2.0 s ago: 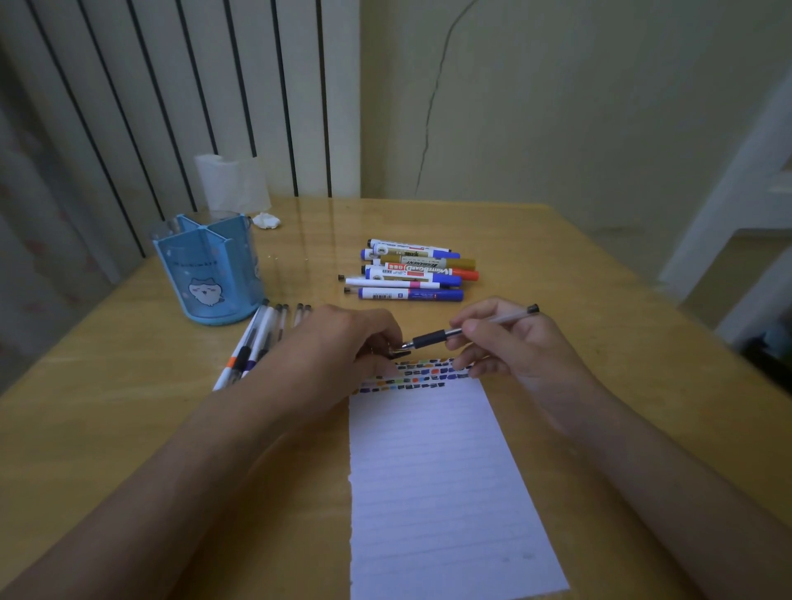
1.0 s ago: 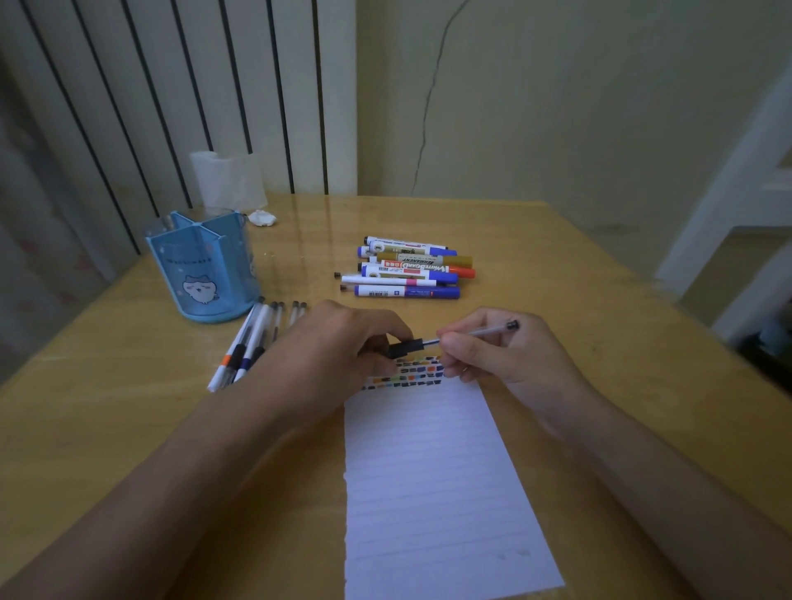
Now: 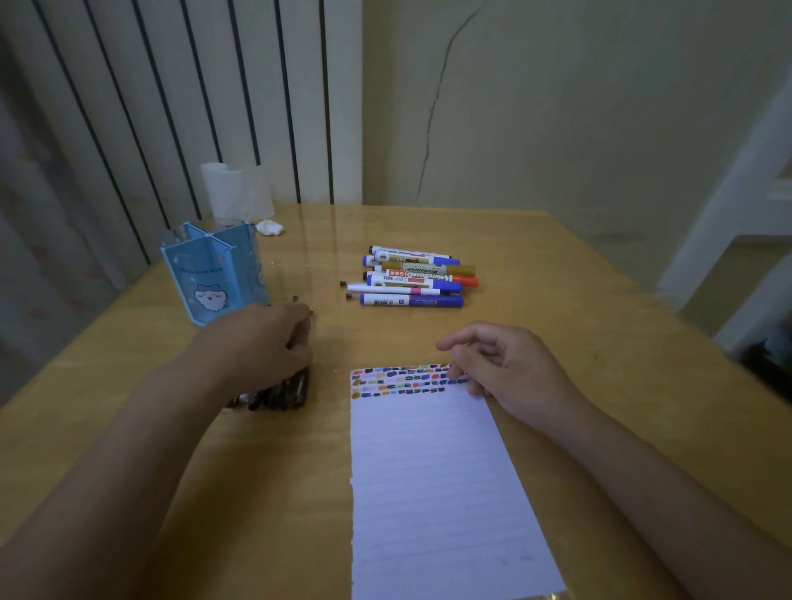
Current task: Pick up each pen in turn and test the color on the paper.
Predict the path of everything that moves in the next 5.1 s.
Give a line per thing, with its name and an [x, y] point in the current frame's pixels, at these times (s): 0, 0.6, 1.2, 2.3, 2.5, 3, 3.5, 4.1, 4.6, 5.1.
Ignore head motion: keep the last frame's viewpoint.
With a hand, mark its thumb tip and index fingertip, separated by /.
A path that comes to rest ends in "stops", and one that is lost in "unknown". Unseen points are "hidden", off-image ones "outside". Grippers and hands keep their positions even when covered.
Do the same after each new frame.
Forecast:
black gel pen: [306, 356] hidden hidden hidden hidden [309, 325] stops
blue and white barrel marker: [412, 301] [412, 301] [412, 301] [440, 326] [453, 332] [481, 332] [469, 350] [470, 354] [489, 324] [508, 323]
left hand: [308, 344]/[300, 342] [364, 314]/[365, 284] [398, 307]/[395, 273] [408, 345]/[413, 336] [420, 334]/[425, 331] [439, 371]/[434, 333] [424, 364]/[426, 366] [441, 365]/[421, 369] [425, 392]/[412, 332] [405, 423]/[403, 363]
right hand: [455, 347]/[438, 348] [461, 344]/[442, 345] [461, 344]/[441, 347] [445, 354]/[429, 298] [451, 357]/[443, 324] [455, 321]/[423, 346] [445, 333]/[438, 359] [435, 338]/[435, 374] [480, 301]/[471, 345] [468, 333]/[470, 338]

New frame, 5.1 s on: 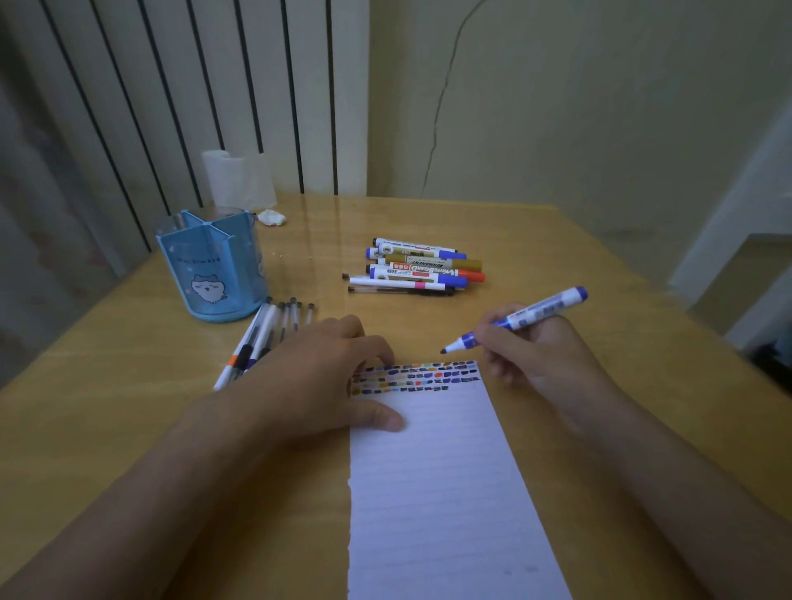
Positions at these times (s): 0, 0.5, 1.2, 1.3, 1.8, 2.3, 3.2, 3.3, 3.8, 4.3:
blue and white barrel marker: [516, 320] [510, 324] [505, 329] [505, 330] [507, 328] [506, 324] [504, 328] [506, 325] [508, 322] [491, 324]
left hand: [406, 422]/[405, 359] [407, 422]/[404, 361] [406, 423]/[403, 361] [407, 424]/[403, 361] [406, 423]/[403, 361] [408, 423]/[405, 361] [406, 424]/[403, 361] [407, 422]/[403, 360] [369, 348]/[395, 314] [368, 351]/[416, 298]
right hand: [474, 329]/[476, 335] [468, 353]/[473, 360] [463, 358]/[471, 363] [463, 360]/[470, 363] [466, 360]/[472, 361] [465, 362]/[471, 361] [461, 365]/[467, 364] [463, 366]/[471, 363] [458, 343]/[466, 339] [467, 328]/[464, 319]

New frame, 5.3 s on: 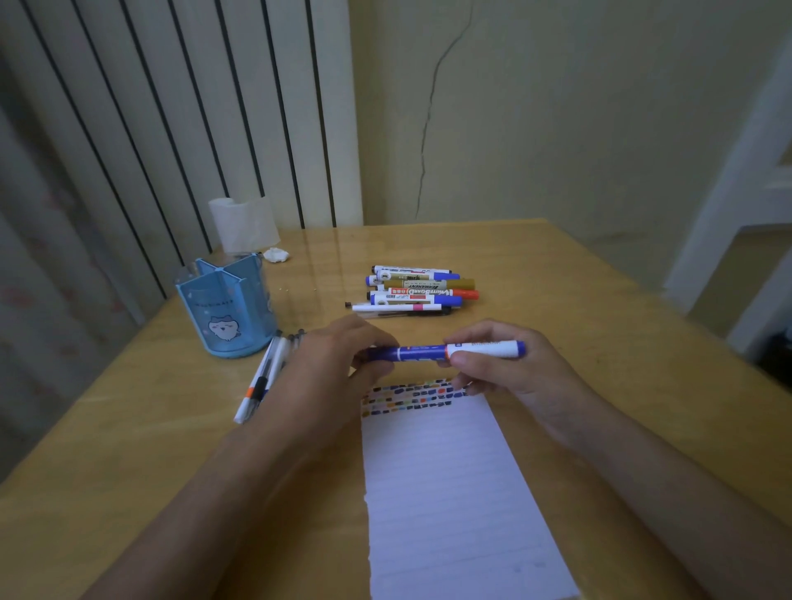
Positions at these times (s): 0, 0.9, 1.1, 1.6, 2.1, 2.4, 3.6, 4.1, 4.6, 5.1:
blue and white barrel marker: [445, 353] [434, 349] [401, 356] outside outside outside hidden hidden hidden hidden
white pen with pink band: [397, 308] [397, 308] [397, 308] [397, 308] [397, 308] [397, 308] [397, 308] [404, 311] [408, 326] [410, 332]
white marker with blue cap: [416, 298] [416, 298] [416, 298] [416, 298] [416, 298] [416, 298] [416, 298] [416, 298] [424, 315] [422, 321]
left hand: [389, 361]/[404, 342] [379, 356]/[388, 345] [391, 382]/[389, 369] outside outside outside [378, 321]/[382, 293] [379, 309]/[383, 298] [400, 311]/[407, 307] [397, 321]/[408, 315]
right hand: [455, 358]/[446, 345] [435, 354]/[437, 347] [394, 366]/[398, 357] [62, 526]/[67, 474] unknown

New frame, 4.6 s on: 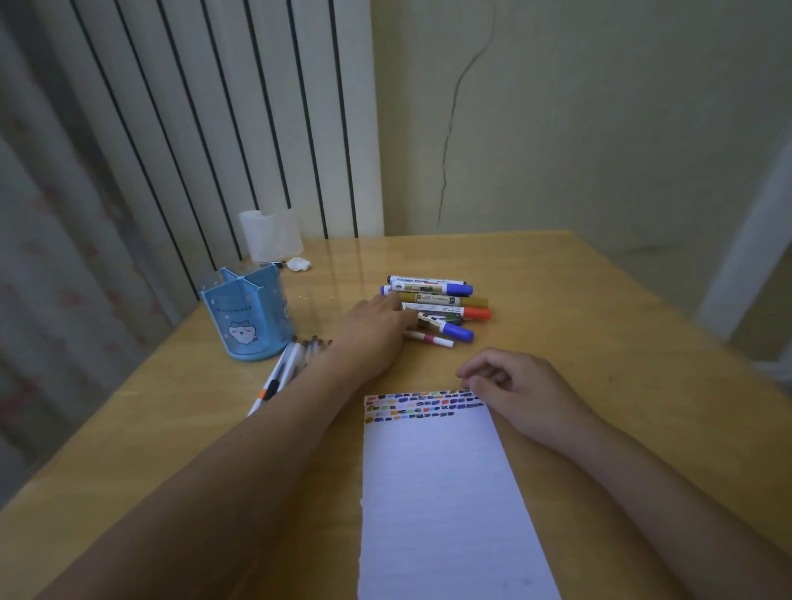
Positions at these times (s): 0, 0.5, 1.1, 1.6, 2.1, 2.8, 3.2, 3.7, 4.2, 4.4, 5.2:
white pen with pink band: [418, 336] [418, 342] [420, 398] [487, 379] [475, 384] [506, 360] [503, 366] stops
white marker with blue cap: [434, 325] [431, 332] [419, 330] stops
left hand: [410, 322]/[418, 317] [406, 331]/[417, 326] [432, 371]/[444, 353] [427, 386]/[438, 360] [418, 394]/[419, 395] [383, 372]/[393, 383] [419, 442]/[425, 387] stops
right hand: [471, 379]/[458, 379] [471, 378]/[457, 373] [452, 393]/[432, 356] [459, 371]/[449, 376] [447, 379]/[429, 386] [471, 386]/[470, 391] [473, 393]/[473, 399] stops

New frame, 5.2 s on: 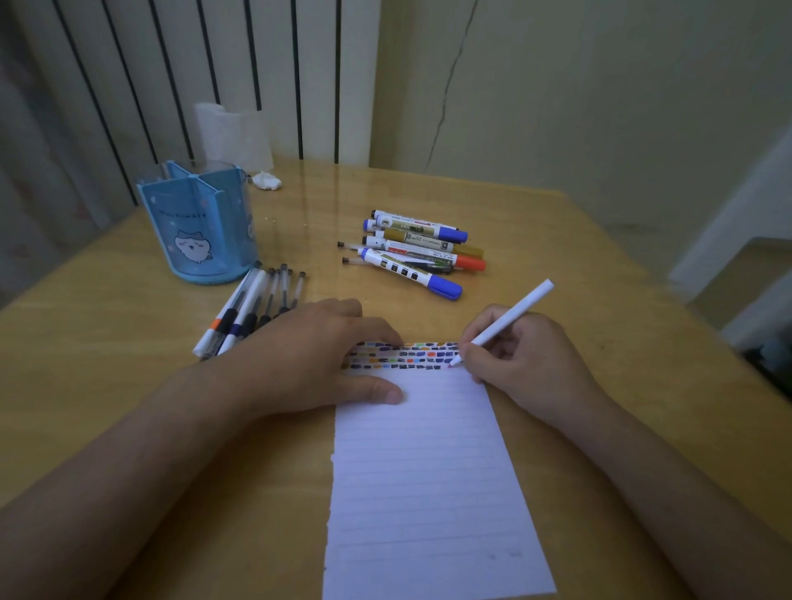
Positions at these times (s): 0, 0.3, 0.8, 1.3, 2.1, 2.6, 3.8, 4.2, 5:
white pen with pink band: [502, 323] [500, 324] [500, 324] [500, 325] [499, 324] [500, 325] [520, 309] [501, 311] [467, 317]
left hand: [403, 394]/[412, 338] [403, 395]/[411, 337] [403, 394]/[411, 337] [404, 394]/[411, 338] [405, 395]/[411, 337] [405, 395]/[411, 337] [365, 315]/[408, 289] [358, 308]/[416, 235] [383, 338]/[402, 311]
right hand: [463, 348]/[464, 353] [461, 348]/[462, 353] [460, 347]/[462, 352] [459, 349]/[461, 355] [460, 350]/[460, 354] [458, 350]/[461, 354] [485, 309]/[474, 314] [486, 302]/[472, 311] [471, 315]/[460, 312]

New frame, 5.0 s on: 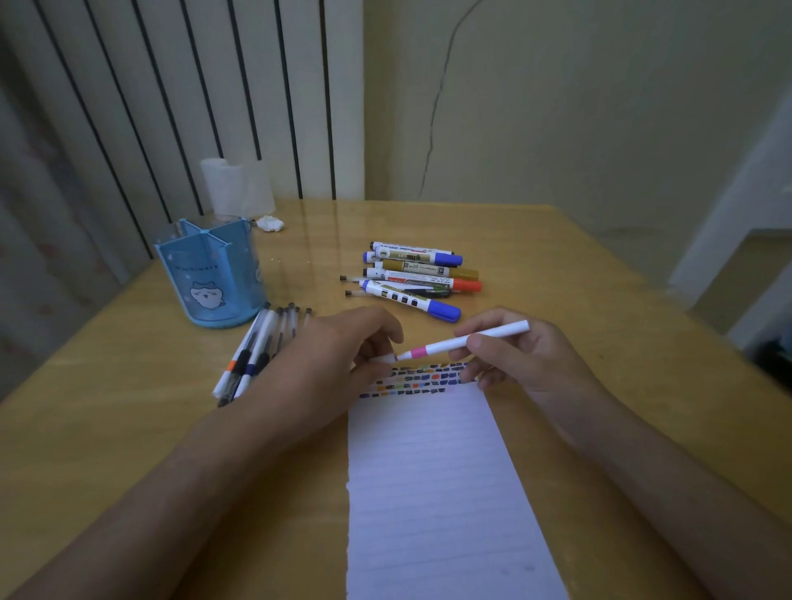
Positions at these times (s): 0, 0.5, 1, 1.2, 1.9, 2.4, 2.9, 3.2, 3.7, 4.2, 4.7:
white pen with pink band: [464, 341] [442, 354] [450, 360] [441, 368] [292, 319] [283, 319] [274, 318] stops
white marker with blue cap: [410, 299] [410, 299] [410, 299] [410, 299] [410, 299] [410, 299] [410, 299] [410, 299] [409, 299] [426, 355] [428, 351]
left hand: [388, 367]/[403, 340] [388, 352]/[396, 347] [402, 361]/[404, 363] [428, 388]/[441, 363] [292, 319]/[283, 324] [319, 318]/[305, 316] [388, 408]/[383, 342] [384, 419]/[384, 352] [381, 419]/[382, 356] [384, 347]/[375, 309] [379, 337]/[393, 319]
right hand: [468, 339]/[458, 336] [457, 359]/[447, 348] [463, 359]/[455, 360] [447, 365]/[445, 365] [474, 345]/[452, 343] [468, 350]/[449, 339] [463, 347]/[451, 316] [462, 348]/[452, 316] [434, 310]/[438, 292] [466, 358]/[447, 343] [441, 366]/[437, 344]

